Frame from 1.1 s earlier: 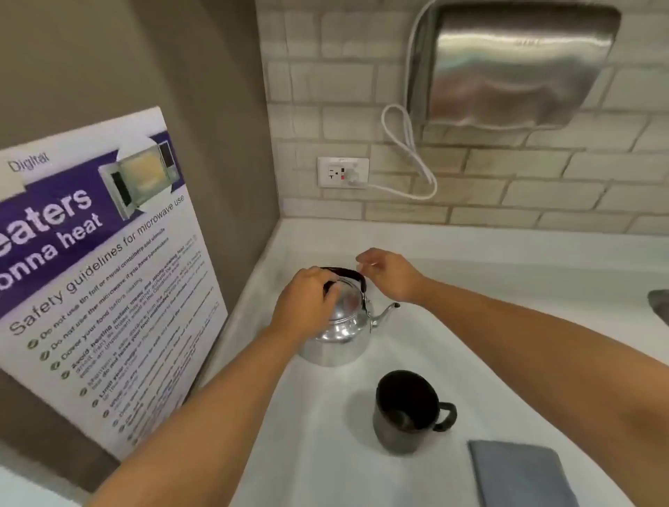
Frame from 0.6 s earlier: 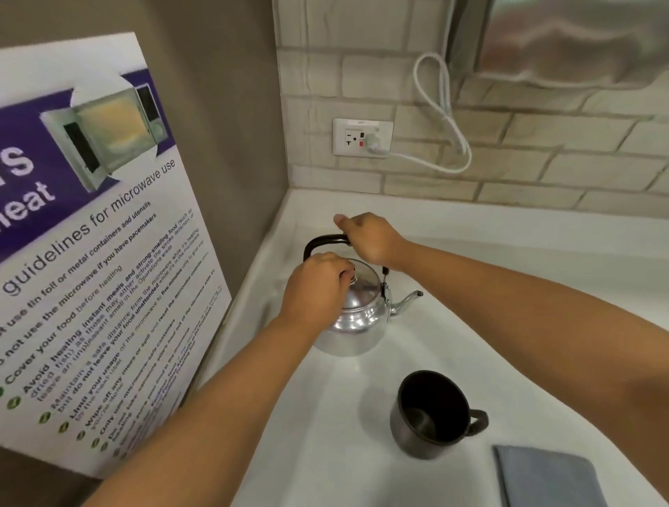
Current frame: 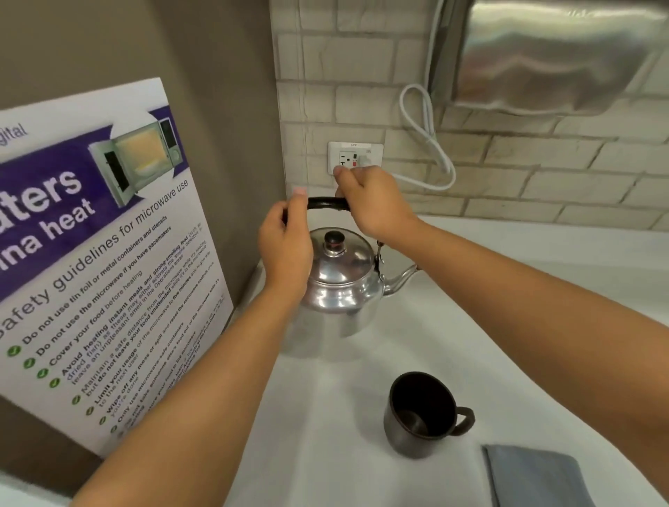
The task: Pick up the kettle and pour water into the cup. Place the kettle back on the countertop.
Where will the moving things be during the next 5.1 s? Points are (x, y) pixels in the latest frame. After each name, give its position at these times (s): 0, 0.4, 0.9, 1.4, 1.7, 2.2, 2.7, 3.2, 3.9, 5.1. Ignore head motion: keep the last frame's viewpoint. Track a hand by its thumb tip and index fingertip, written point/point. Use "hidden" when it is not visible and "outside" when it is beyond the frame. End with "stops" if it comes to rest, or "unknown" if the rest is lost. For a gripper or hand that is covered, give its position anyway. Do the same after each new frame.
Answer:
silver kettle with black handle: (334, 282) (325, 337) (328, 400) (347, 407) (345, 398) (345, 387) (351, 386) (346, 398) (357, 312) (341, 306)
left hand: (302, 189)/(306, 224) (281, 228)/(270, 270) (288, 269)/(272, 326) (349, 261)/(321, 308) (371, 249)/(341, 291) (401, 236)/(367, 276) (411, 238)/(376, 277) (332, 256)/(317, 305) (296, 220)/(294, 248) (325, 229)/(307, 261)
right hand: (340, 164)/(339, 204) (474, 285)/(459, 304) (465, 375)/(469, 418) (473, 378)/(483, 426) (474, 379)/(486, 425) (475, 381)/(486, 429) (475, 382)/(488, 430) (475, 382)/(488, 430) (473, 308)/(486, 340) (358, 242)/(367, 250)

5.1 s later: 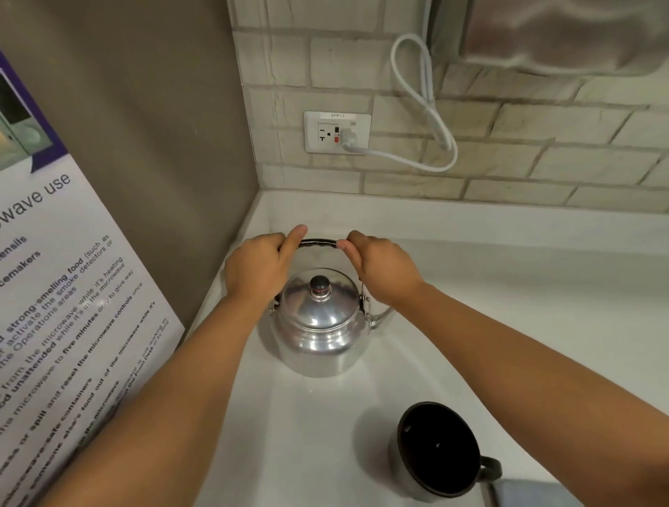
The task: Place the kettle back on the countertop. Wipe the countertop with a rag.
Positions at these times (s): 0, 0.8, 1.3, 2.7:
gray folded rag: (535, 495) (535, 495) outside (325, 489)
left hand: (300, 223)/(280, 262) (315, 239)/(301, 264) (360, 498)/(338, 438) outside/(333, 493)
right hand: (342, 239)/(353, 247) (409, 259)/(402, 262) outside/(525, 503) outside

